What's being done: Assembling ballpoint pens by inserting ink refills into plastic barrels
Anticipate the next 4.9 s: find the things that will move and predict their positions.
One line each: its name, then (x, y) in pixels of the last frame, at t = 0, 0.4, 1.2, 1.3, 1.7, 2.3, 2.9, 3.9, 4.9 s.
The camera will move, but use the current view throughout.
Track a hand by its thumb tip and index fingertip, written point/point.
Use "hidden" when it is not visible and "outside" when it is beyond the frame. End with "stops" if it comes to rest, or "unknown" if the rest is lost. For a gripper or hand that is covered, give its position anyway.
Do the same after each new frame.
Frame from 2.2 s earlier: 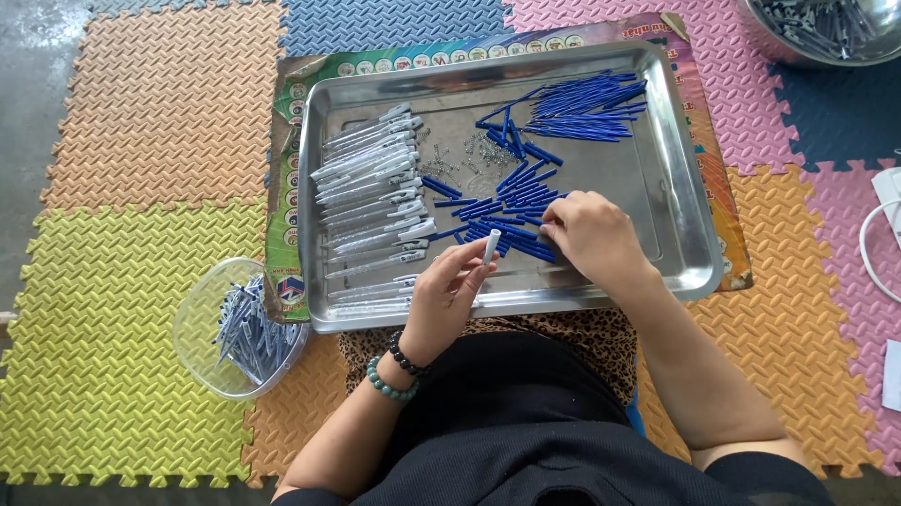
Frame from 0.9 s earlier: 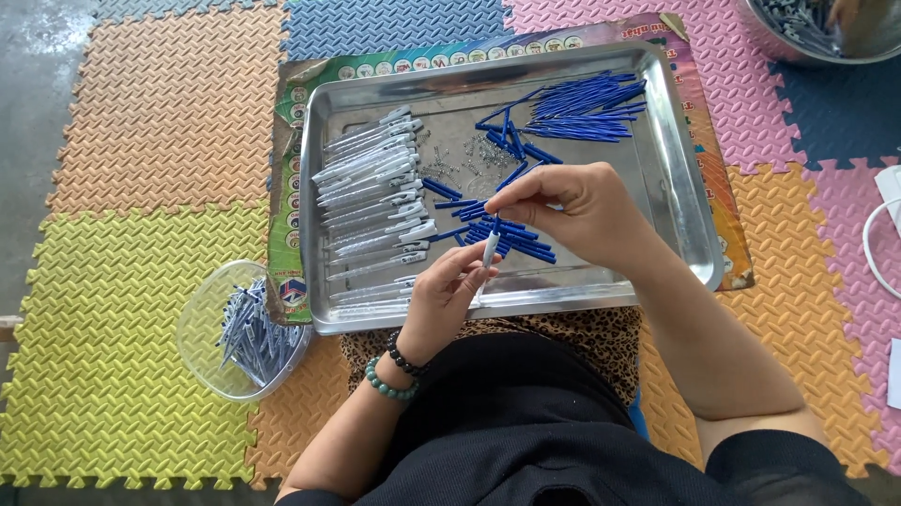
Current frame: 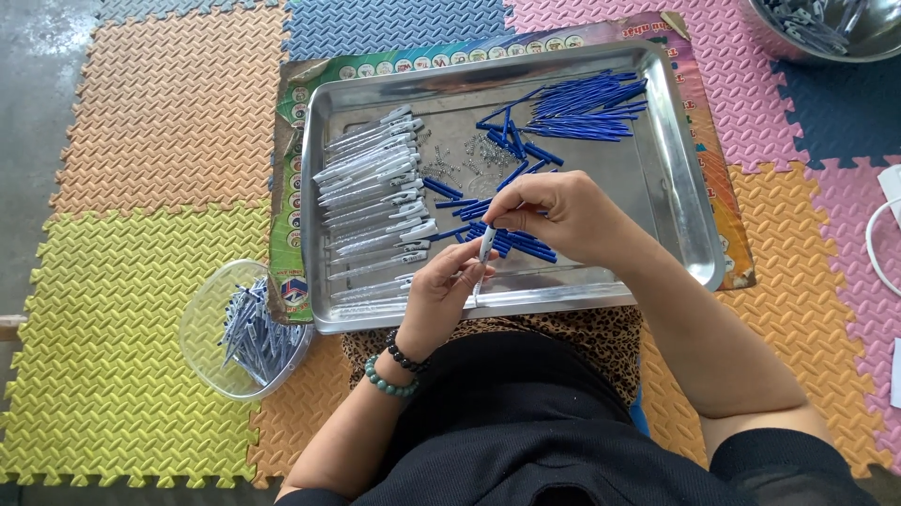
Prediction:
clear pen barrel with white clip: (483, 260) (482, 259) (486, 265) (486, 265) (467, 264) (454, 265) (294, 261) hidden hidden
clear pen barrel with white clip: hidden hidden hidden hidden hidden hidden (384, 306) (395, 300) (384, 251)
left hand: (481, 267)/(485, 231) (479, 265)/(484, 230) (483, 272)/(487, 235) (481, 273)/(486, 236) (463, 269)/(468, 235) (451, 260)/(458, 228) (298, 261)/(294, 234) (396, 295)/(398, 295) (391, 249)/(392, 241)
right hand: (502, 220)/(486, 217) (500, 221)/(486, 218) (498, 208)/(488, 207) (498, 208)/(488, 210) (480, 192)/(472, 193) (468, 202)/(469, 208) (483, 156)/(474, 149) (494, 192)/(498, 193) (545, 246)/(539, 234)

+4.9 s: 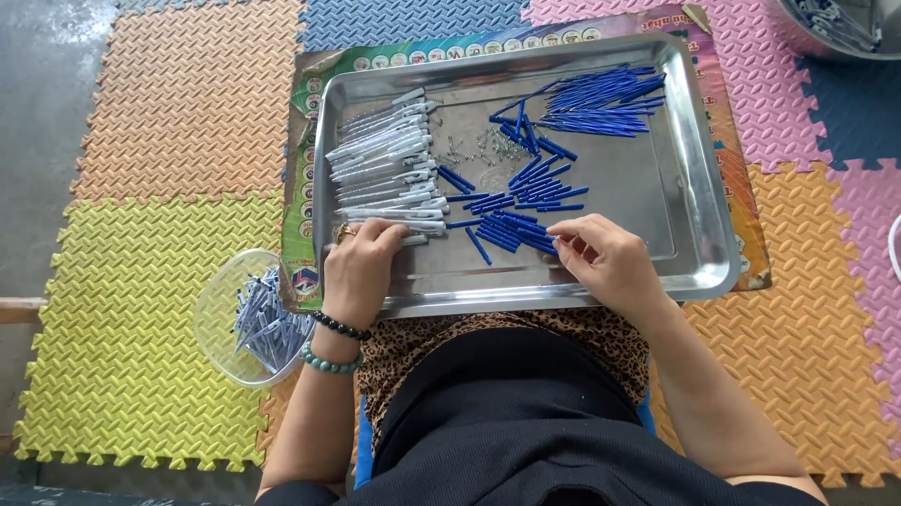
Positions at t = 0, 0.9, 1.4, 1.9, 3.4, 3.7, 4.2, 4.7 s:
clear pen barrel with white clip: (394, 243) (497, 259) (491, 255) (476, 246) (479, 243) (478, 244) (485, 247) (487, 250)
blue ink refill: hidden hidden hidden hidden (575, 144) (575, 127) (513, 191) (506, 190)
small metal spring: (553, 240) (507, 238) hidden hidden hidden hidden hidden hidden
left hand: (401, 241)/(403, 233) (500, 267)/(503, 241) (493, 264)/(493, 234) (485, 256)/(481, 223) (484, 258)/(481, 226) (483, 259)/(480, 227) (488, 268)/(486, 232) (489, 270)/(487, 232)
right hand: (556, 241)/(550, 230) (515, 245)/(512, 231) (547, 175)/(541, 172) (619, 136)/(621, 134) (613, 156)/(613, 154) (612, 126)/(607, 128) (544, 166)/(522, 167) (516, 183)/(491, 189)

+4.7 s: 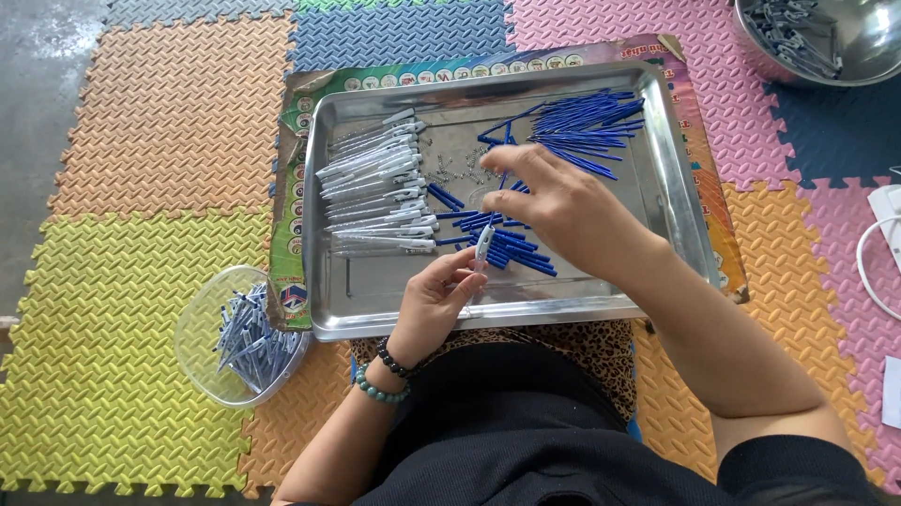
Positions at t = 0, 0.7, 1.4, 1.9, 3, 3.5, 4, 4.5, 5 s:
clear pen barrel with white clip: (479, 260) (458, 253) (473, 262) (482, 263) (481, 261) (478, 258) (478, 263) (456, 256) (204, 312)
short blue plastic tube: hidden (544, 227) (495, 209) (491, 221) (486, 217) (479, 215) hidden hidden hidden
blue ink refill: (497, 201) (461, 262) hidden hidden hidden hidden hidden hidden hidden
left hand: (481, 280)/(478, 242) (462, 263)/(457, 227) (480, 282)/(475, 239) (487, 285)/(484, 244) (486, 282)/(481, 241) (483, 281)/(476, 238) (483, 283)/(478, 241) (464, 277)/(451, 235) (209, 327)/(200, 309)
right hand: (507, 194)/(483, 200) (563, 229)/(563, 221) (505, 190)/(507, 182) (494, 204)/(487, 190) (497, 207)/(488, 204) (490, 213)/(480, 214) (488, 216)/(478, 218) (492, 181)/(489, 179) (502, 167)/(505, 173)

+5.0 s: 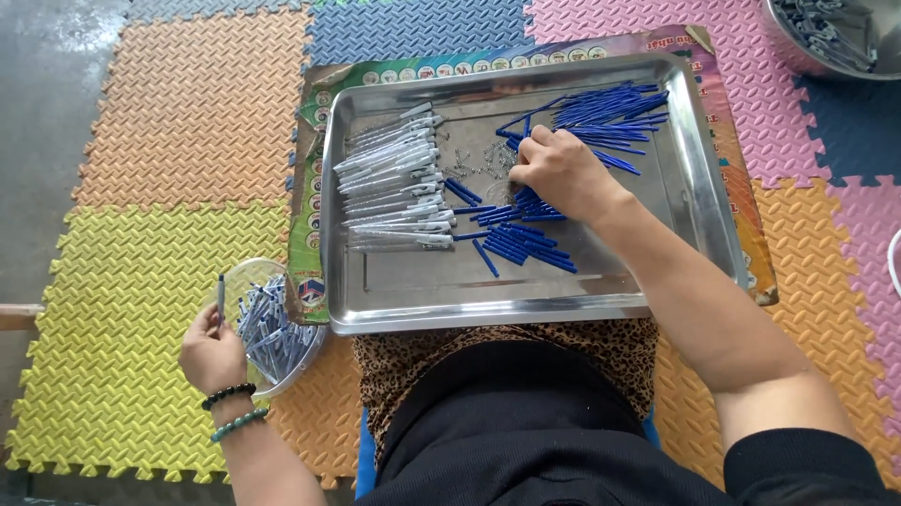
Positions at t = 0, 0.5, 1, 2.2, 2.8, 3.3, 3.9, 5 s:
clear pen barrel with white clip: (401, 247) (401, 247) (414, 245) (498, 269) (497, 264) (500, 267) (504, 271) (496, 263)
short blue plastic tube: hidden hidden hidden (573, 211) (573, 211) (573, 211) hidden (552, 208)
blue ink refill: hidden hidden hidden (581, 156) (592, 163) (555, 201) (515, 221) hidden
small metal spring: hidden (514, 162) (581, 186) hidden hidden hidden hidden hidden
left hand: (226, 324)/(218, 305) (346, 244)/(350, 232) (414, 246)/(425, 237) (497, 269)/(501, 247) (501, 273)/(499, 242) (500, 275)/(501, 243) (505, 281)/(509, 248) (496, 274)/(496, 242)
right hand: (517, 167)/(520, 173) (519, 171)/(513, 161) (585, 197)/(584, 183) (610, 154)/(605, 152) (632, 169)/(633, 165) (602, 175)/(595, 175) (523, 195)/(520, 180) (565, 210)/(566, 200)

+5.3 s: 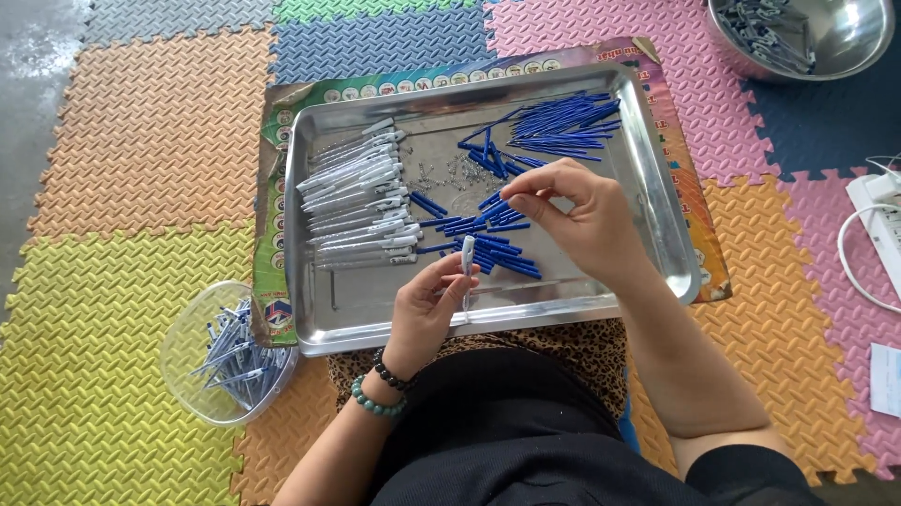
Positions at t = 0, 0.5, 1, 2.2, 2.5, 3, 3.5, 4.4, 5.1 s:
clear pen barrel with white clip: (466, 270) (468, 273) (467, 271) (464, 267) (463, 265) (376, 281) hidden hidden hidden
clear pen barrel with white clip: hidden hidden hidden (365, 261) (365, 261) (365, 261) (365, 261) (409, 253) (471, 269)
short blue plastic tube: (491, 201) (478, 225) (470, 228) (467, 225) (461, 215) hidden hidden hidden hidden
small metal spring: hidden hidden hidden hidden hidden hidden hidden (510, 199) (475, 241)
left hand: (468, 283)/(468, 250) (471, 284)/(471, 249) (469, 282)/(469, 248) (467, 275)/(467, 244) (462, 271)/(460, 237) (388, 272)/(383, 241) (204, 347)/(185, 331) (420, 251)/(422, 236) (470, 283)/(471, 254)
right hand: (511, 202)/(507, 192) (479, 218)/(470, 197) (475, 214)/(468, 202) (470, 224)/(470, 224) (469, 208)/(460, 203) (474, 187)/(467, 176) (427, 211)/(428, 207) (519, 211)/(514, 195) (485, 244)/(478, 235)

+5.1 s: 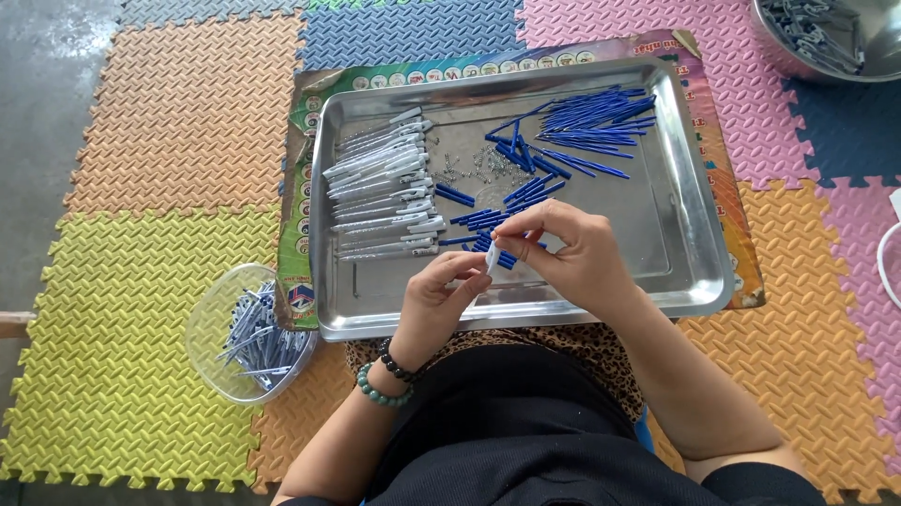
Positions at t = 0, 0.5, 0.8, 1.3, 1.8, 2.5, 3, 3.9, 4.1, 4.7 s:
clear pen barrel with white clip: (489, 266) (474, 258) (469, 263) (470, 262) (477, 269) (476, 264) (468, 261) (478, 272) (476, 268) (472, 264)
short blue plastic tube: hidden (530, 224) (530, 224) (530, 224) (530, 224) (529, 225) (528, 226) (494, 229) (483, 226) (479, 223)
blue ink refill: (588, 164) (588, 164) (565, 158) (525, 206) (517, 223) (477, 236) (469, 275) hidden hidden hidden
left hand: (486, 280)/(488, 251) (476, 266)/(478, 238) (468, 265)/(471, 238) (471, 269)/(476, 240) (476, 274)/(483, 247) (474, 272)/(479, 243) (464, 265)/(469, 236) (479, 275)/(484, 247) (476, 273)/(480, 245) (472, 269)/(476, 240)
right hand: (504, 242)/(497, 232) (595, 167)/(592, 166) (588, 169)/(591, 169) (579, 175)/(573, 171) (570, 175)/(559, 173) (493, 234)/(484, 225) (544, 224)/(541, 218) (503, 214)/(493, 202) (485, 213)/(479, 201) (490, 212)/(478, 216)

